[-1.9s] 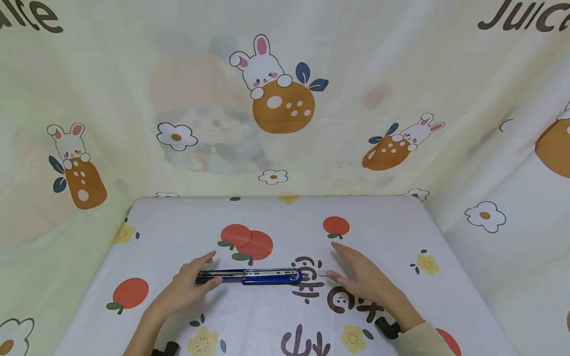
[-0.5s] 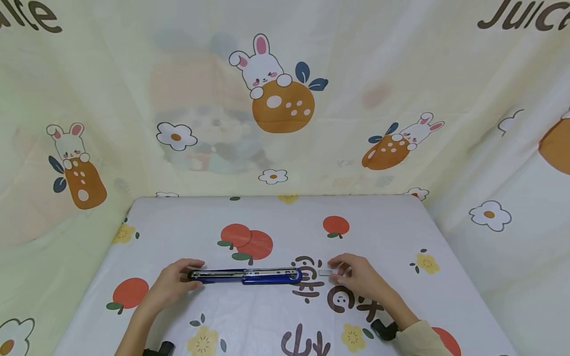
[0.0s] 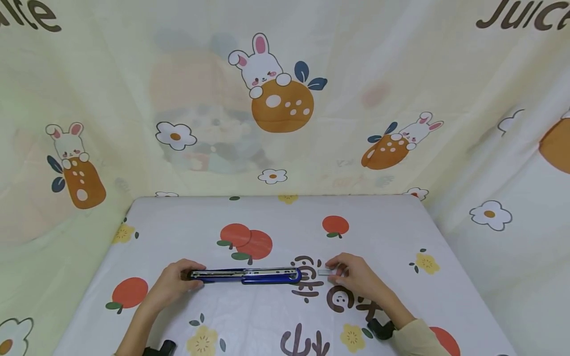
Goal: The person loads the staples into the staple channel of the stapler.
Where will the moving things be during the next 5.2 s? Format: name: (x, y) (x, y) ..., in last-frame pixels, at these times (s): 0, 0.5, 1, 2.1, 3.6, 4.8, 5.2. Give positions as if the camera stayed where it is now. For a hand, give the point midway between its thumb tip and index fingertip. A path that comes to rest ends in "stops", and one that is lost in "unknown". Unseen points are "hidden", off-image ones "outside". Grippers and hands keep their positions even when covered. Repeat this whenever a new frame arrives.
strip of silver staples: (327, 272) (326, 273) (326, 273) (325, 272) (319, 267) (306, 266) (303, 267)
right hand: (335, 269) (335, 271) (335, 272) (334, 270) (329, 266) (316, 265) (314, 266)

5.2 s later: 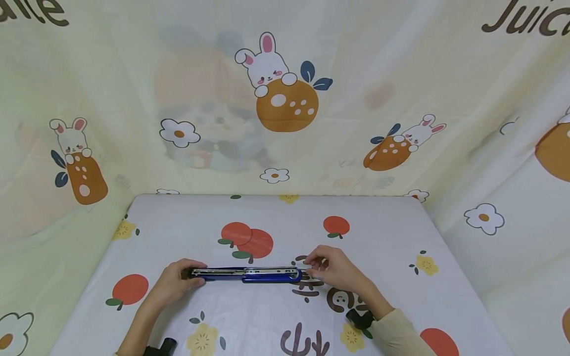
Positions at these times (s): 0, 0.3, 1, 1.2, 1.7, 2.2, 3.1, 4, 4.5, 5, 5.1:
strip of silver staples: (305, 266) (301, 267) (295, 267) (294, 267) (291, 268) stops
right hand: (315, 266) (311, 266) (306, 266) stops

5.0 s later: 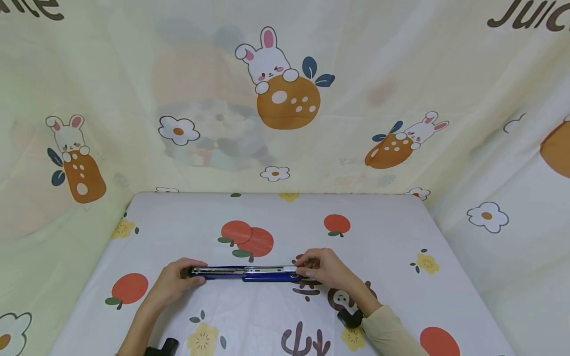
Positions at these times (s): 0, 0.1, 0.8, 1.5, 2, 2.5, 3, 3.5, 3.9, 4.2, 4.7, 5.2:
left hand: (218, 269) (219, 269) (219, 269) (216, 270) (215, 270) (215, 266) (216, 261) (220, 255) (228, 252) (232, 254) (243, 255) (248, 256)

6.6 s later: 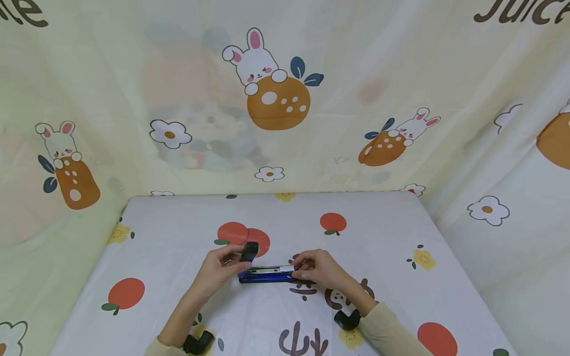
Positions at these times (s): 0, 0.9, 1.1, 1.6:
left hand: (261, 255) (269, 257) (271, 257) (277, 259)

